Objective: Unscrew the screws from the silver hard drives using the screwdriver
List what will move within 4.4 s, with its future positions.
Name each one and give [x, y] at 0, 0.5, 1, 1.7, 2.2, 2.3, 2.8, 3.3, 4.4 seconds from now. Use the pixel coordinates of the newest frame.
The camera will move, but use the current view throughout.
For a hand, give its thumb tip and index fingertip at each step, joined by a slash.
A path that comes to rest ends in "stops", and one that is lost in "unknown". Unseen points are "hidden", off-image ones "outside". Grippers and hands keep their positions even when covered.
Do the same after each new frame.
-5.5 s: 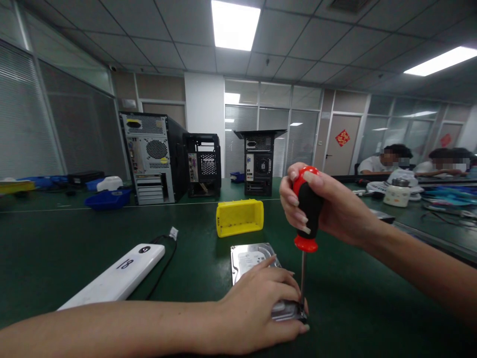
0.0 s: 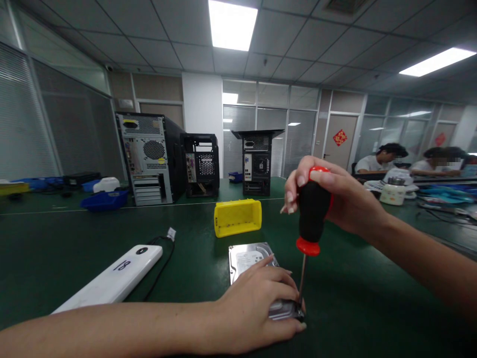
left hand: [308, 338]/[307, 317] [308, 337]/[308, 318] [309, 338]/[307, 317] [307, 338]/[307, 319] [308, 338]/[306, 318] [308, 339]/[306, 319] [308, 340]/[305, 320] [293, 320]/[300, 310] [296, 323]/[299, 311]
right hand: [310, 176]/[305, 185] [317, 163]/[309, 187] [310, 174]/[303, 188] [309, 168]/[289, 181] [298, 177]/[301, 185] [298, 174]/[298, 180] [301, 170]/[293, 185] [303, 181]/[283, 185] [319, 179]/[294, 179]

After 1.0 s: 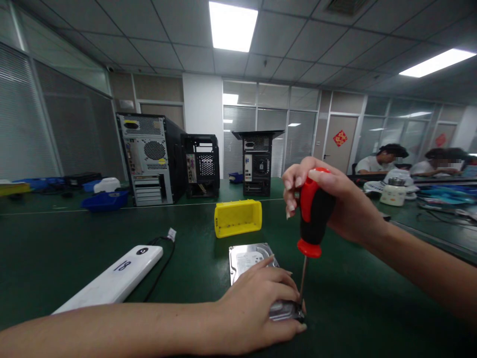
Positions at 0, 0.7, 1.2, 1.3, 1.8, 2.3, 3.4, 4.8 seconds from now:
left hand: [309, 339]/[307, 318] [307, 338]/[307, 320] [308, 339]/[306, 319] [308, 339]/[306, 320] [308, 341]/[306, 321] [293, 320]/[300, 311] [296, 324]/[299, 312] [303, 325]/[303, 313]
right hand: [310, 175]/[304, 188] [309, 169]/[289, 182] [298, 177]/[301, 186] [298, 175]/[298, 181] [301, 171]/[293, 186] [303, 182]/[283, 186] [319, 180]/[295, 180] [300, 174]/[291, 185]

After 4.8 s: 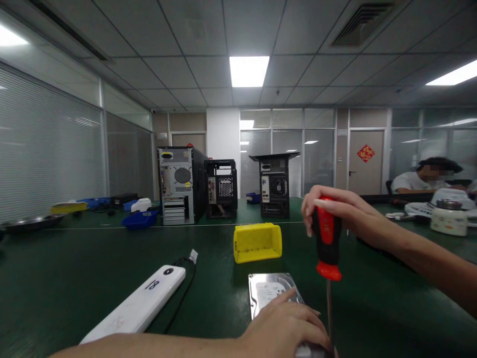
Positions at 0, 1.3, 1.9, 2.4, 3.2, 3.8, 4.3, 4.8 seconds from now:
red and black screwdriver: [328, 258] [337, 268] [325, 267] [329, 261] [324, 269] [321, 267] [325, 262] [327, 265]
right hand: [317, 204]/[309, 215] [325, 210]/[309, 211] [333, 199]/[324, 216] [328, 197]/[317, 210] [326, 203]/[301, 209] [315, 204]/[300, 217] [315, 193]/[302, 212] [310, 209]/[315, 223]

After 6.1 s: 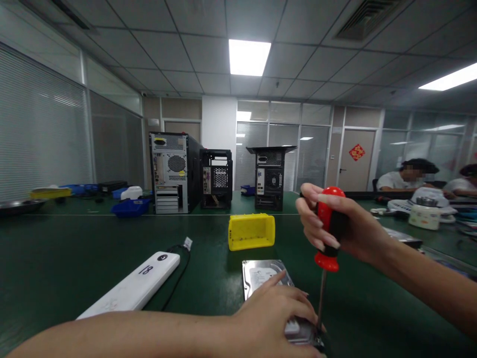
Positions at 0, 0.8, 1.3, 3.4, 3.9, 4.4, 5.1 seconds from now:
red and black screwdriver: [328, 249] [324, 248] [328, 250] [319, 254] [327, 253] [323, 252] [328, 246]
left hand: outside/[329, 341] [298, 251]/[293, 258] [283, 234]/[270, 252] unknown
right hand: [317, 198]/[316, 208] [326, 191]/[311, 203] [324, 203]/[321, 207] [332, 199]/[316, 217] [337, 205]/[319, 222] [334, 212]/[319, 223] [348, 202]/[317, 203]

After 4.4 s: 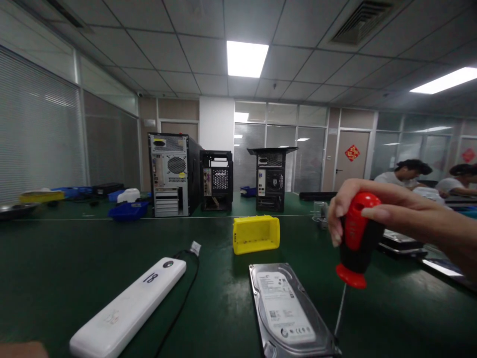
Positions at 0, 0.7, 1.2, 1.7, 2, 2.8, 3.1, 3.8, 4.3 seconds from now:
red and black screwdriver: [355, 261] [356, 253] [351, 249] [359, 251] [355, 253] [353, 249] [343, 250] stops
right hand: [363, 218]/[346, 229] [374, 207]/[340, 207] [359, 190]/[342, 202] [355, 206]/[345, 206] [357, 207]/[329, 204] [334, 202]/[331, 202] [338, 197]/[314, 200] [333, 201]/[321, 204] [333, 189]/[311, 201]

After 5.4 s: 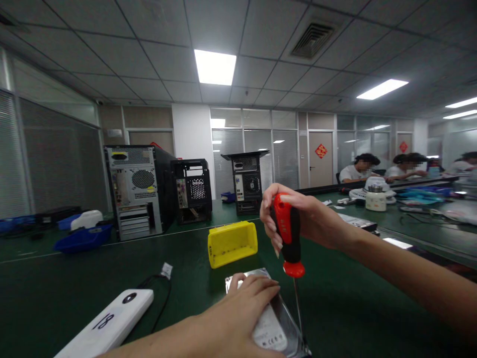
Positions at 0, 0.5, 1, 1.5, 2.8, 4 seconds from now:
red and black screwdriver: [292, 256] [297, 257] [296, 257] [297, 257] [302, 256] [304, 254]
left hand: outside/[286, 291] outside/[289, 291] outside/[288, 289] outside/[289, 288] outside/[289, 290] outside/[317, 351]
right hand: [284, 197]/[272, 209] [278, 214]/[279, 205] [287, 207]/[272, 212] [288, 210]/[278, 208] [289, 212]/[282, 213] [308, 203]/[295, 215]

